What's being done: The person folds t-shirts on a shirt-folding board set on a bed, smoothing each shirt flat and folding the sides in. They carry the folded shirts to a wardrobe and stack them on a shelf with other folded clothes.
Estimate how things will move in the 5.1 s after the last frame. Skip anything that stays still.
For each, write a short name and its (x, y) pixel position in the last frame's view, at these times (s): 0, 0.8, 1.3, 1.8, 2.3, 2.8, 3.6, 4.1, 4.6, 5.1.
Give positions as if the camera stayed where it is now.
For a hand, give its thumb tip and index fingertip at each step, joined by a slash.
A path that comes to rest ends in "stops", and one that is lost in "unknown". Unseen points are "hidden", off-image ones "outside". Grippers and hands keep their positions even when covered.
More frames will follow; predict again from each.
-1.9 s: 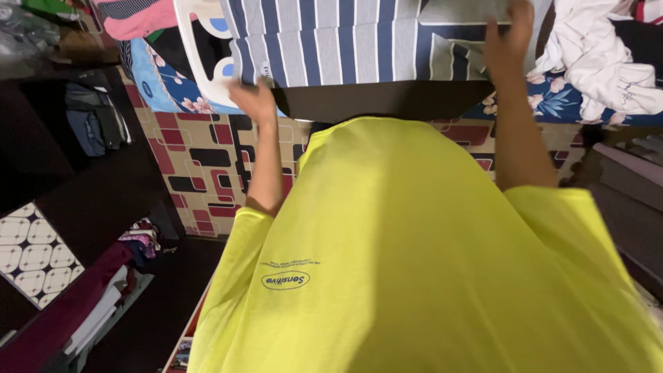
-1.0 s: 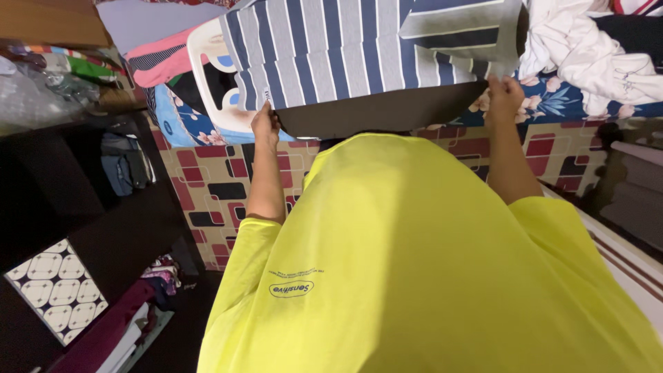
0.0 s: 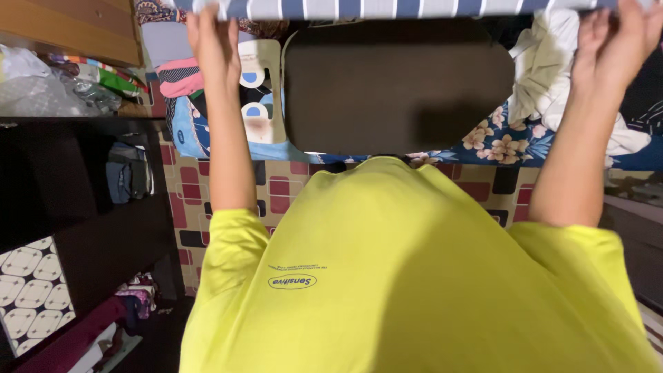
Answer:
grey and navy striped t-shirt: (399, 8) (372, 85) (379, 86) (375, 81) (376, 82) (375, 78) (374, 86) (374, 92) (371, 89) (369, 94)
left hand: (209, 4)/(205, 4) (272, 147)/(269, 149) (271, 113)/(267, 102) (263, 86)/(256, 86) (259, 72)/(258, 85) (257, 35)/(251, 35) (276, 105)/(282, 93) (275, 125)/(275, 119) (287, 105)/(278, 87) (392, 104)/(396, 82)
right hand: (624, 4)/(639, 3) (485, 139)/(494, 135) (435, 86)/(435, 68) (375, 104)/(366, 89) (369, 106)/(359, 88) (368, 106)/(359, 89) (447, 98)/(433, 76) (454, 100)/(456, 89) unknown

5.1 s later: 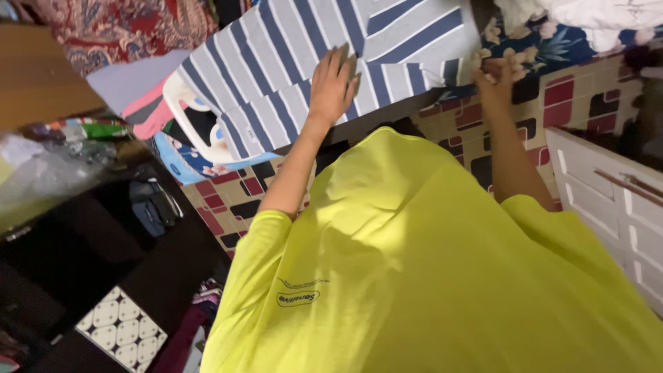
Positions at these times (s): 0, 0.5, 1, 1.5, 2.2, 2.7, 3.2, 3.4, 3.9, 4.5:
grey and navy striped t-shirt: (331, 67) (335, 47) (340, 45) (339, 50) (332, 62) (330, 61) (328, 52) stops
left hand: (355, 78)/(351, 53) (426, 3)/outside outside (404, 1)/outside (368, 104)/(360, 80) (288, 114)/(264, 102) (240, 116)/(229, 101) (234, 116)/(233, 109) (210, 86)/(190, 96) (202, 97)/(203, 102)
right hand: (471, 63)/(488, 50) (456, 86)/(456, 79) (464, 77)/(466, 87) (464, 75)/(460, 79) (398, 76)/(391, 62) (396, 73)/(387, 51) (399, 70)/(393, 48) (400, 71)/(393, 49) (398, 53)/(399, 38) (398, 47)/(402, 42)

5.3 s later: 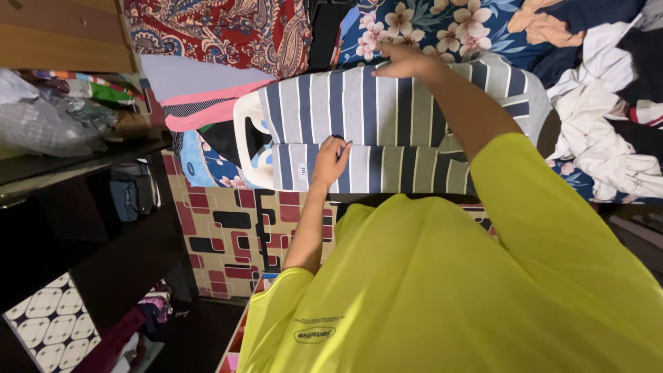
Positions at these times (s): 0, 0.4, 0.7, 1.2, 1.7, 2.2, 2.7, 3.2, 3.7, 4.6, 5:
grey and navy striped t-shirt: (399, 126) (398, 124) (402, 126) (405, 126) (406, 130) (406, 144) (405, 147) (399, 151) (411, 151) stops
left hand: (350, 145)/(344, 148) (353, 116)/(344, 111) (396, 76)/(384, 28) (349, 77)/(351, 64) (293, 82)/(299, 70) (279, 133)/(285, 124) (297, 164)/(293, 148) (452, 165)/(442, 168) (454, 161)/(448, 165) (448, 172)/(451, 136) (445, 177)/(437, 131)
right hand: (365, 76)/(371, 45) (380, 78)/(389, 47) (387, 78)/(384, 55) (439, 67)/(436, 53) (491, 58)/(490, 54) (497, 150)/(495, 144) (468, 181)/(467, 173) (506, 134)/(521, 126) (519, 150)/(526, 152) (539, 100)/(544, 110) (545, 83)/(549, 93)

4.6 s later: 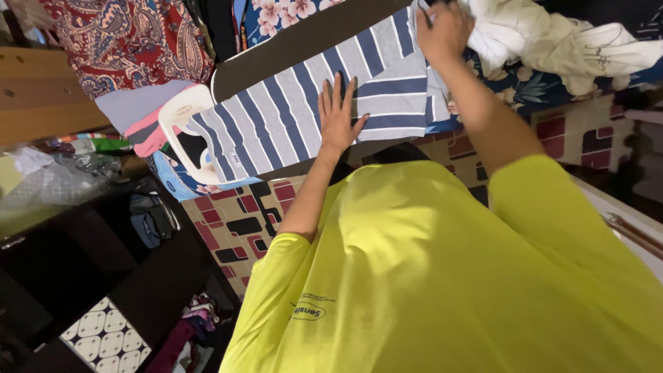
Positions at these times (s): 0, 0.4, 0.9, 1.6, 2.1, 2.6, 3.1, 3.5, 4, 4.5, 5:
grey and navy striped t-shirt: (316, 106) (317, 103) (322, 104) (317, 107) (311, 107) (312, 105) (313, 107) (315, 106) (323, 103) (319, 104) (342, 94)
left hand: (367, 116)/(350, 79) (370, 123)/(341, 79) (361, 128)/(350, 131) (355, 107)/(365, 105) (285, 130)/(289, 126) (212, 136)/(218, 137) (214, 145)/(207, 143) (203, 143)/(203, 145) (220, 138)/(211, 145) (211, 143)/(208, 149) (276, 122)/(270, 110)
right hand: (413, 8)/(425, 16) outside (419, 119)/(429, 127) (423, 90)/(422, 94) (375, 105)/(377, 100) (331, 114)/(325, 106) (331, 116)/(329, 113) (363, 89)/(348, 72) (375, 94)/(373, 68) (372, 93)/(369, 72) (311, 99)/(313, 97)

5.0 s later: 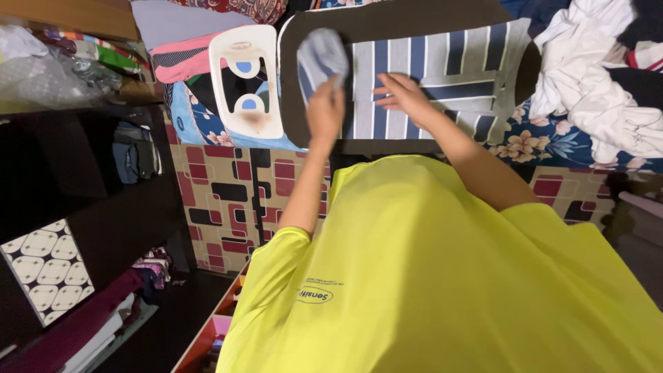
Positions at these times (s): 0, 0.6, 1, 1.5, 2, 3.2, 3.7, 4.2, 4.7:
grey and navy striped t-shirt: (414, 85) (431, 84) (438, 87) (434, 87) (436, 86) (432, 84) (432, 86) (435, 79) (451, 81)
left hand: (338, 90)/(336, 76) (404, 122)/(396, 100) (383, 140)/(387, 120) (367, 138)/(372, 131) (370, 141)/(371, 128) (413, 108)/(412, 79) (403, 136)/(405, 112) (383, 100)/(367, 89) (391, 101)/(389, 93)
right hand: (384, 79)/(380, 79) (439, 65)/(441, 71) (495, 62)/(482, 62) (481, 115)/(493, 117) (493, 122)/(502, 122) (444, 89)/(450, 67) (476, 116)/(484, 95) (428, 126)/(423, 127) (435, 112)/(410, 105)

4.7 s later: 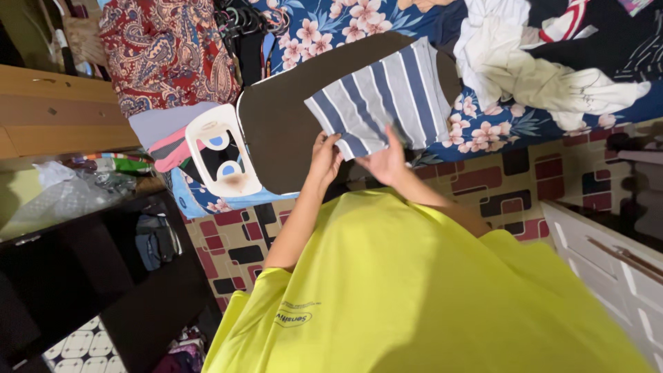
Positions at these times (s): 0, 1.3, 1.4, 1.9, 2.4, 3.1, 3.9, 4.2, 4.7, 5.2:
grey and navy striped t-shirt: (385, 102) (321, 70) (331, 85) (345, 112) (345, 112) (344, 109) (349, 112) (345, 116) (347, 115) (344, 107)
left hand: (340, 132)/(338, 127) (291, 117)/(293, 112) (312, 136)/(311, 132) (322, 151)/(312, 157) (297, 93)/(293, 92) (321, 108)/(313, 96) (347, 97)/(340, 78) (305, 99)/(289, 86) (351, 172)/(331, 159) (345, 157)/(336, 155)
right hand: (382, 130)/(361, 131) (366, 78)/(357, 65) (373, 100)/(367, 87) (387, 106)/(394, 96) (364, 60)/(374, 58) (356, 86)/(355, 78) (354, 80)/(347, 59) (353, 82)/(351, 63) (380, 158)/(375, 139) (335, 144)/(341, 126)

